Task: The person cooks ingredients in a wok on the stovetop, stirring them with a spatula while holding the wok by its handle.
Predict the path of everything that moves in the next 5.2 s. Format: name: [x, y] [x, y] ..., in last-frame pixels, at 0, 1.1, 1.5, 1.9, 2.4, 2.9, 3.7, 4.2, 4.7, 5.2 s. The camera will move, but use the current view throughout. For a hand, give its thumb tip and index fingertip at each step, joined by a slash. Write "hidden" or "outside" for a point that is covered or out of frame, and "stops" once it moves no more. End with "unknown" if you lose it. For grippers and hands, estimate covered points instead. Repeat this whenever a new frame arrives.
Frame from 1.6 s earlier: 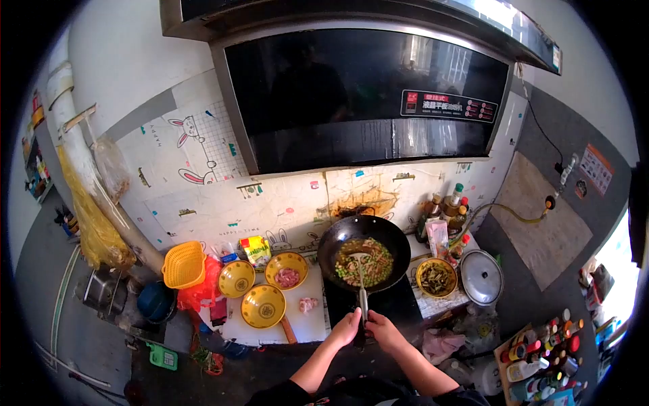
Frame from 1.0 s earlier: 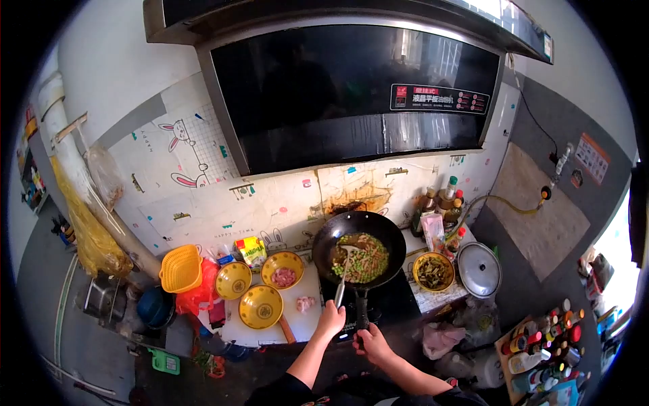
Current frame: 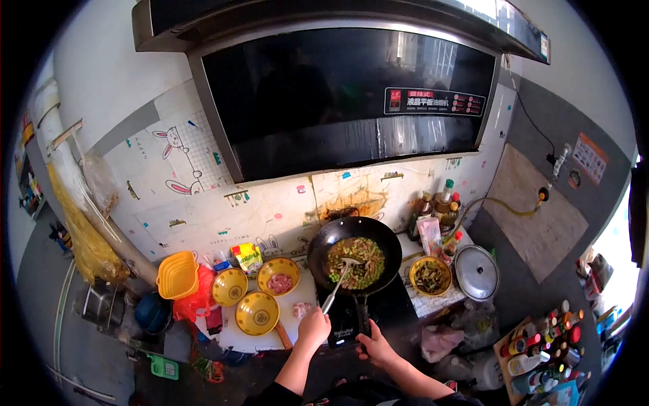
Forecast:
metal spatula: [338, 285] [326, 288] [305, 303] [330, 297] [340, 276] [333, 287] [345, 269] [340, 270] [338, 274] [332, 273]
left hand: [326, 316]/[320, 318] [308, 316]/[306, 308] [283, 327]/[282, 320] [313, 328]/[310, 320] [330, 304]/[325, 296] [317, 318]/[313, 307] [336, 293]/[331, 283] [330, 295]/[328, 286] [330, 299]/[328, 291] [328, 303]/[320, 299]

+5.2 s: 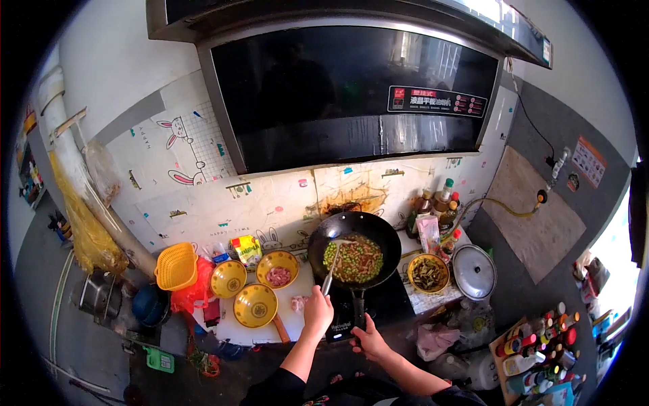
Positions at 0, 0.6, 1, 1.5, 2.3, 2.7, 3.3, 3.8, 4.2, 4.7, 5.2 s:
metal spatula: [333, 266] [333, 269] [344, 271] [359, 275] [361, 279] [376, 283] [373, 274] [375, 278] [376, 283] [382, 290] [391, 291]
left hand: [327, 296]/[320, 291] [330, 299]/[320, 294] [349, 301]/[336, 292] [360, 325]/[345, 308] [334, 320]/[325, 304] stops
right hand: [353, 330]/[365, 313] [343, 329]/[357, 313] [355, 318]/[368, 305] [367, 300]/[375, 289] [376, 307]/[377, 291] [397, 312]/[397, 298] [390, 304]/[391, 289] [395, 310]/[396, 295] [399, 311]/[397, 297] [409, 313]/[405, 301] [420, 311]/[415, 300]

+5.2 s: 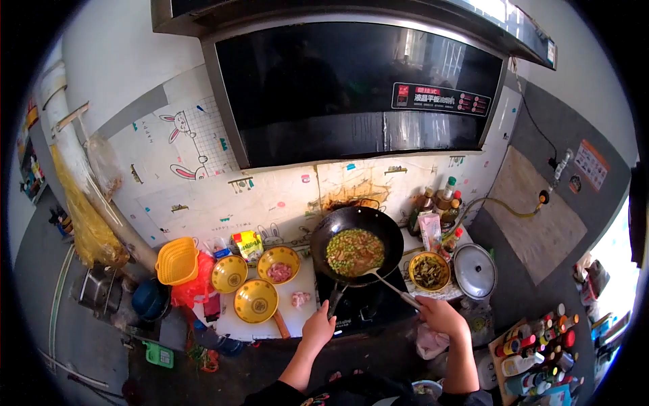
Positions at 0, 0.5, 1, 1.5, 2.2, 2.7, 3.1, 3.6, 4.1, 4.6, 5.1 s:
metal spatula: [392, 288] [391, 290] [378, 274] [372, 277] [357, 279] [354, 265] [364, 254] [371, 258] [374, 261] [377, 265] [369, 266]
right hand: [421, 309]/[416, 297] [424, 314]/[420, 303] [402, 303]/[398, 292] [396, 309]/[394, 293] [382, 310]/[379, 292] [372, 290]/[371, 278] [381, 275]/[378, 266] [384, 281]/[383, 270] [389, 287]/[387, 277] [397, 293]/[394, 283] [388, 296]/[386, 283]

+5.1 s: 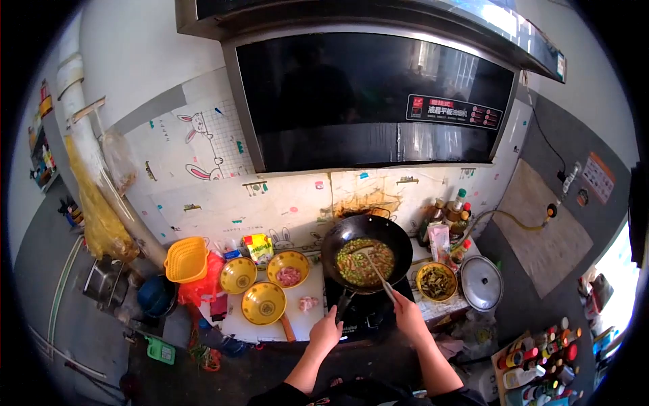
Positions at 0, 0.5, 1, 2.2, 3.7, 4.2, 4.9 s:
metal spatula: [378, 273] [382, 273] [387, 279] [396, 279] [388, 261] [378, 261] [371, 275]
right hand: [396, 303]/[394, 290] [403, 308]/[401, 293] [412, 310]/[408, 296] [413, 307]/[412, 296] [397, 284]/[398, 273] [388, 283]/[390, 271] [392, 307]/[390, 290]

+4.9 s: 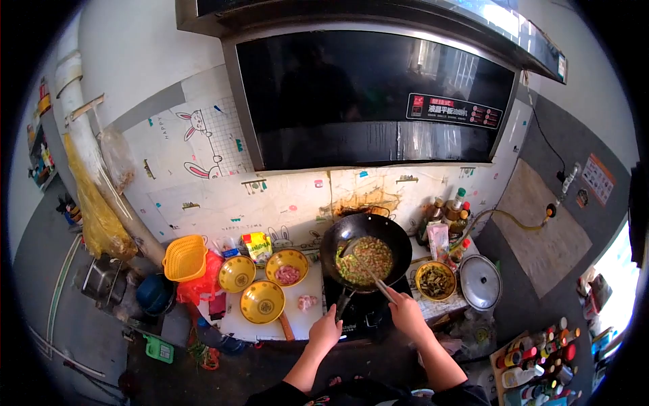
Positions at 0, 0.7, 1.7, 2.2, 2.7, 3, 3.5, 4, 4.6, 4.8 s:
metal spatula: [370, 274] [366, 284] [366, 281] [371, 270] [374, 273] [393, 272] [382, 280] [401, 288] [385, 276] [394, 286]
right hand: [392, 306]/[390, 289] [391, 317]/[387, 300] [386, 310]/[379, 292] [392, 308]/[386, 292] [398, 308]/[389, 289] [415, 311]/[410, 293] [399, 316]/[399, 300] [429, 313]/[427, 302] [408, 306]/[406, 297] [426, 312]/[422, 300]

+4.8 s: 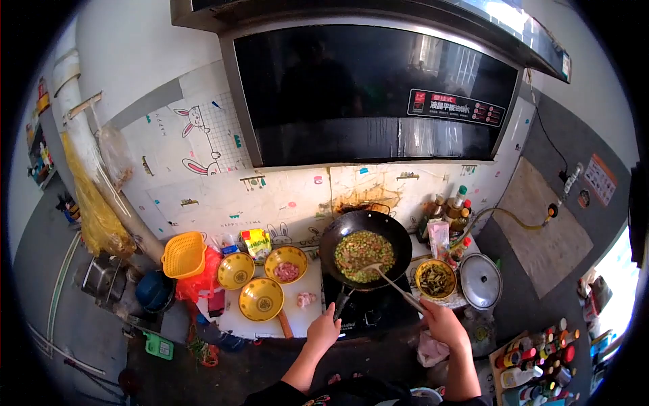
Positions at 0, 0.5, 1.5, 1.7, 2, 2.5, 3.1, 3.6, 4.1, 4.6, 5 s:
metal spatula: [393, 285] [378, 286] [386, 266] [382, 269] [391, 265] [371, 270] [374, 261] [376, 265] [387, 257] [398, 269] [388, 281]
right hand: [426, 313]/[422, 300] [398, 318]/[400, 301] [396, 286]/[392, 284] [390, 292]/[394, 283] [403, 301]/[408, 280] [396, 301]/[388, 281] [396, 289]/[390, 268] [398, 297]/[393, 276] [396, 283]/[398, 269] [418, 300]/[416, 282] [410, 312]/[408, 297]

